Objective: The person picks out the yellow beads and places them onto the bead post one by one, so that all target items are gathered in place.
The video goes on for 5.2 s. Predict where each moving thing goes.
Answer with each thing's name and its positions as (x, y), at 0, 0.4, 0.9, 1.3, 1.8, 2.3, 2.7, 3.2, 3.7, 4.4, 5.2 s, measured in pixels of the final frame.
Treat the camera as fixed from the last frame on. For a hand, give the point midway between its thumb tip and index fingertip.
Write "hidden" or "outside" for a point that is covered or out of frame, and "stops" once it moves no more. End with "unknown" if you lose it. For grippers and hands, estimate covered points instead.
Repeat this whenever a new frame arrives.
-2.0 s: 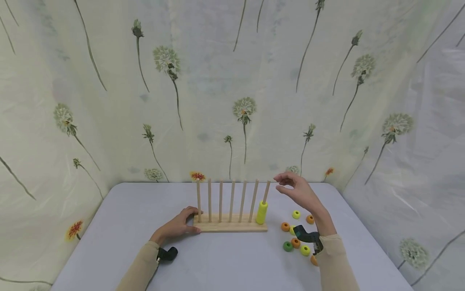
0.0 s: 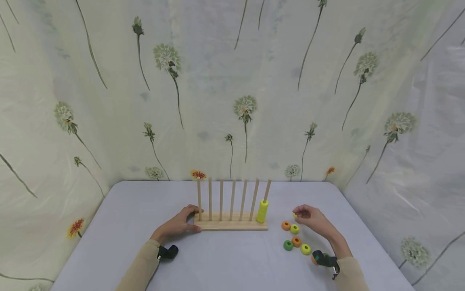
yellow bead: (294, 229) (294, 229) (294, 229) (294, 229) (294, 228) (295, 228) (296, 225) (296, 223) (295, 221) (293, 217) (288, 209)
right hand: (301, 213) (301, 219) (300, 222) (299, 224) (300, 225) (300, 224) (300, 222) (301, 220) (300, 218) (298, 214) (294, 206)

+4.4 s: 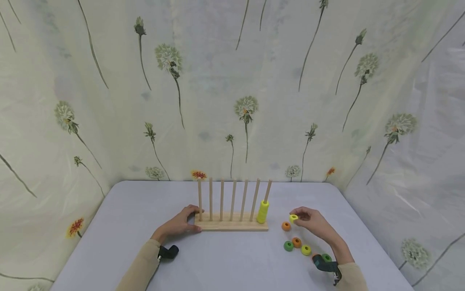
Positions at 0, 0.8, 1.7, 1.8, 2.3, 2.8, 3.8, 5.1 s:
yellow bead: (294, 218) (289, 209) (286, 194) (286, 192) (282, 183) (278, 179) (273, 176) (271, 179)
right hand: (298, 215) (295, 206) (291, 192) (291, 191) (287, 182) (284, 179) (279, 176) (277, 178)

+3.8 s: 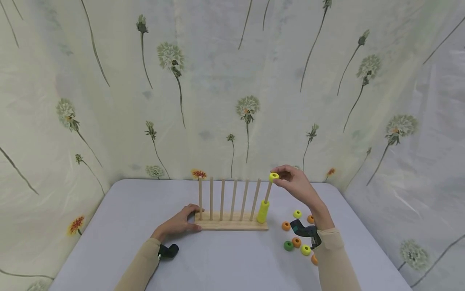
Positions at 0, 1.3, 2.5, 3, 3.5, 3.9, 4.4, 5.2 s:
yellow bead: (274, 176) (272, 179) (266, 200) stops
right hand: (280, 176) (278, 178) (277, 180) (279, 181) (285, 185) (291, 191) (296, 199) (304, 217)

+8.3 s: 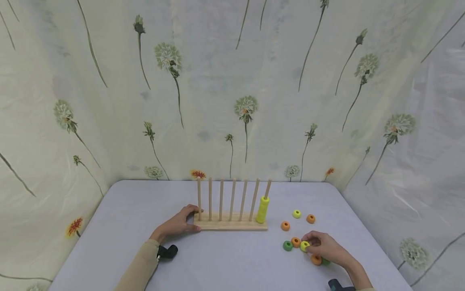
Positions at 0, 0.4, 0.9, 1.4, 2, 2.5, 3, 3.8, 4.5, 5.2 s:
yellow bead: (304, 246) (305, 244) (306, 240) (305, 235) (298, 224) (292, 214) (287, 202) (282, 187) (278, 178) (273, 177)
right hand: (309, 241) (310, 240) (311, 236) (310, 231) (302, 220) (298, 211) (293, 200) (288, 186) (283, 177) (280, 176)

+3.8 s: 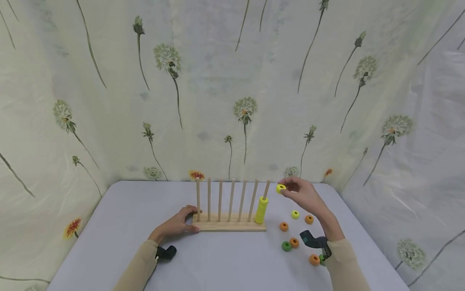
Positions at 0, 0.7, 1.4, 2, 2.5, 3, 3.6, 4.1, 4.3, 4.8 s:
yellow bead: (280, 188) (276, 179) (272, 178) (270, 178) (269, 181) (269, 182) (265, 198) stops
right hand: (287, 187) (282, 178) (279, 177) (276, 178) (275, 181) (275, 179) (275, 180) (276, 180) (278, 182) (287, 183)

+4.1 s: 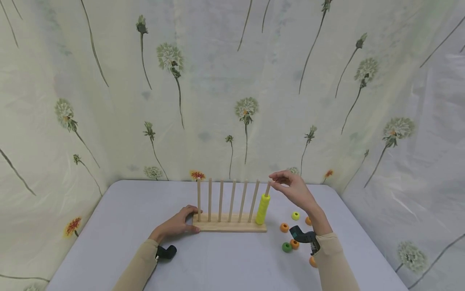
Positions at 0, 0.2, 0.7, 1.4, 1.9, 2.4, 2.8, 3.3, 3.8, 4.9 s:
right hand: (277, 180) (279, 181) (288, 182) (299, 191) (302, 196) (303, 200) (303, 205) (302, 209) stops

